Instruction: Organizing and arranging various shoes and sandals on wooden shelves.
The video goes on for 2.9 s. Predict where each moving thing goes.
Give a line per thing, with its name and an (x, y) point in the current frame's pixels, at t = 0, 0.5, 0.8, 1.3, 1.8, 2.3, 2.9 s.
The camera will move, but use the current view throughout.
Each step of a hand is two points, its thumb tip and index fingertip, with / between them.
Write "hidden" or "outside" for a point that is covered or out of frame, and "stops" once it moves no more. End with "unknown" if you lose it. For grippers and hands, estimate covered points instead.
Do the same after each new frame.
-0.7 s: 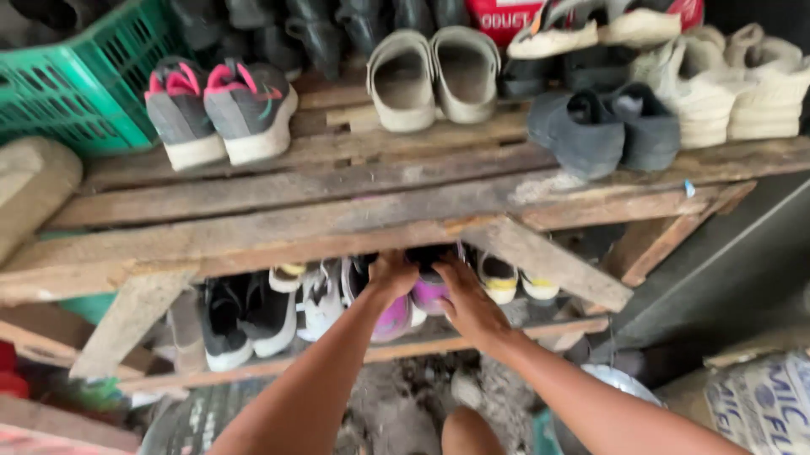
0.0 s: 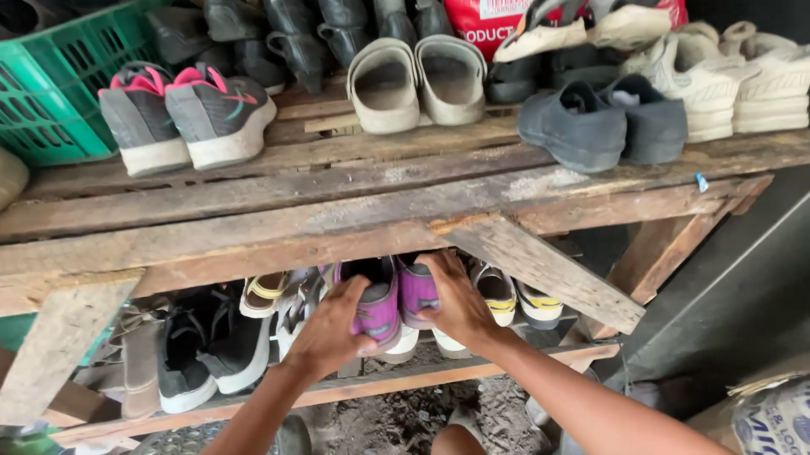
purple sneaker: (373, 303) (392, 275) (393, 263) (381, 221) (391, 213) (393, 212) (392, 221)
purple sneaker: (419, 291) (430, 268) (434, 253) (430, 229) (426, 221) (430, 210) (429, 214)
left hand: (369, 345)/(373, 292) (396, 298)/(387, 252) (403, 294)/(398, 252) (395, 251)/(382, 212) (394, 236)/(389, 193) (406, 242)/(387, 203) (408, 249)/(389, 216)
right hand: (421, 314)/(420, 263) (430, 289)/(431, 253) (435, 279)/(434, 250) (437, 250)/(438, 219) (434, 234)/(426, 202) (443, 220)/(437, 185) (443, 225)/(435, 198)

